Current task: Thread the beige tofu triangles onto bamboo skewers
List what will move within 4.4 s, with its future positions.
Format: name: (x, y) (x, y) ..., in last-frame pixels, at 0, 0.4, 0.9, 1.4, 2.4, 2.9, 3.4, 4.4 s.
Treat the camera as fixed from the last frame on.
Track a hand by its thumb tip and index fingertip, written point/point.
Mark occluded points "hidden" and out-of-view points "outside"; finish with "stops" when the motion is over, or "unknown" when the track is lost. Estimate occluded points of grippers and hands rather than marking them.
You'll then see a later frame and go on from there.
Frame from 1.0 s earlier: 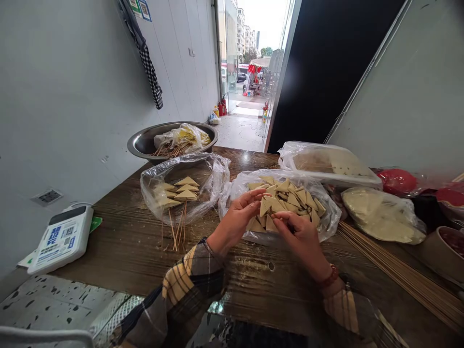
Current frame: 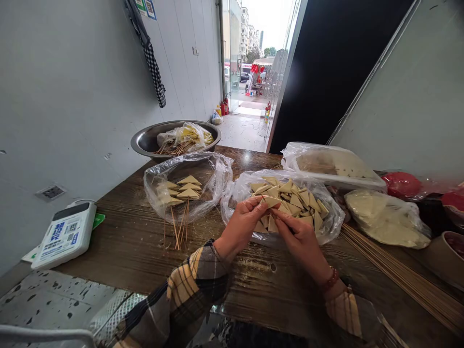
right hand: (276, 222)/(268, 210) (276, 221)/(268, 210) (275, 222)/(266, 209) (276, 224)/(265, 208) (275, 223)/(264, 210) (274, 221)/(265, 213) (274, 219)/(267, 218) (276, 220)/(266, 224)

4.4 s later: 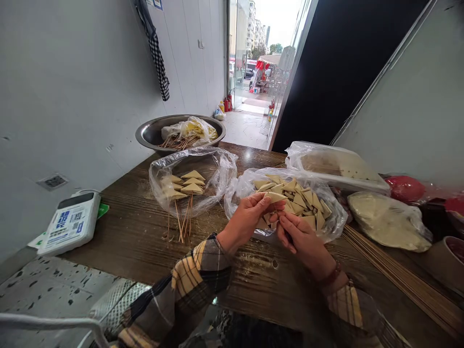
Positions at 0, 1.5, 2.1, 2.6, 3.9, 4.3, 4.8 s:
bamboo skewer: (278, 213) (303, 203) (297, 201) (293, 201) (277, 217) stops
beige tofu triangle: (274, 198) (299, 192) (295, 194) (292, 195) (272, 211) stops
left hand: (274, 197)/(281, 200) (260, 193)/(263, 190) (262, 206)/(252, 202) (262, 204)/(252, 203) (248, 184)/(252, 181) stops
right hand: (280, 217)/(270, 221) (304, 207)/(295, 202) (300, 208)/(292, 202) (298, 209)/(289, 204) (280, 224)/(271, 221) stops

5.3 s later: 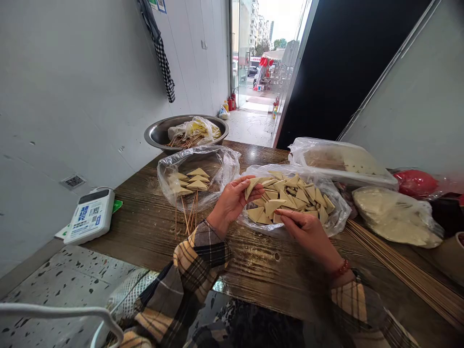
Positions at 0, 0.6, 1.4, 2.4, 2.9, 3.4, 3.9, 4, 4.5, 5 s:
bamboo skewer: (278, 212) (278, 212) (279, 212) (277, 210) (277, 210) (277, 210) (273, 209) (273, 209) (275, 209) (290, 201)
beige tofu triangle: (273, 206) (274, 206) (274, 205) (274, 204) (274, 205) (274, 202) (265, 197) (266, 197) (271, 202) (288, 195)
beige tofu triangle: (252, 185) (254, 186) (260, 187) (265, 187) (266, 187) (269, 190) (259, 187) (260, 186) (268, 190) (284, 184)
left hand: (251, 181)/(256, 178) (256, 182)/(258, 178) (262, 184)/(262, 179) (264, 187)/(271, 188) (266, 188)/(273, 190) (270, 190)/(279, 193) (261, 186)/(268, 185) (261, 185)/(269, 185) (271, 190)/(278, 190) (260, 182)/(262, 182)
right hand: (282, 218)/(273, 213) (282, 218)/(274, 213) (282, 216)/(274, 212) (281, 216)/(273, 212) (280, 215)/(273, 211) (279, 214)/(273, 213) (278, 216)/(273, 217) (279, 215)/(273, 215) (279, 214)/(273, 213) (292, 207)/(285, 204)

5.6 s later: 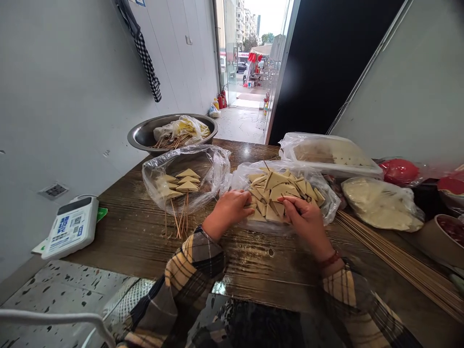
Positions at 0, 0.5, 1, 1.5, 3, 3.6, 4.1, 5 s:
bamboo skewer: (281, 197) (280, 198) (272, 207) (267, 210) stops
beige tofu triangle: (279, 191) (277, 192) (267, 201) (262, 205) stops
beige tofu triangle: (275, 181) (273, 181) (261, 192) (257, 197) stops
beige tofu triangle: hidden (252, 195) (237, 175) (235, 175) (244, 178) stops
left hand: (251, 210)/(249, 206) (253, 200)/(249, 203) (236, 175)/(234, 175) (232, 176)/(234, 177) (243, 179)/(245, 177) (241, 178)/(247, 177) (244, 180)/(250, 178) (244, 179)/(251, 179)
right hand: (284, 201)/(277, 200) (283, 202)/(276, 201) (275, 211)/(269, 210) (271, 215)/(264, 213) stops

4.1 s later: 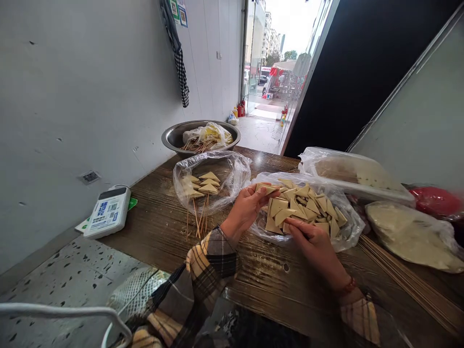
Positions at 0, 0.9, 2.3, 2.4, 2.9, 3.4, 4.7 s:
beige tofu triangle: (283, 216) (282, 216) (281, 213) (280, 213) (278, 211) (277, 209) (225, 183)
beige tofu triangle: (278, 206) (277, 206) (276, 203) (276, 204) (274, 202) (272, 201) (226, 178)
beige tofu triangle: (267, 189) (266, 189) (268, 193) (273, 192) (266, 190) (264, 191) (225, 174)
right hand: (290, 227)/(282, 220) (289, 228)/(281, 222) (288, 223)/(282, 223) (287, 224)/(281, 224) (287, 225)/(280, 222) (287, 228)/(281, 224) (243, 187)/(244, 193)

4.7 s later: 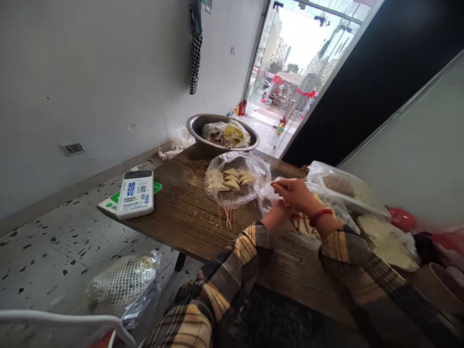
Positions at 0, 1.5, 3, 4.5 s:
bamboo skewer: hidden hidden (326, 202) (301, 209)
left hand: (291, 186)/(294, 188) (306, 197)/(305, 198) (299, 217)/(299, 219) (294, 188)/(294, 190)
right hand: (274, 185)/(271, 190) (349, 277)/(338, 275) (327, 208)/(320, 204) (306, 219)/(297, 208)

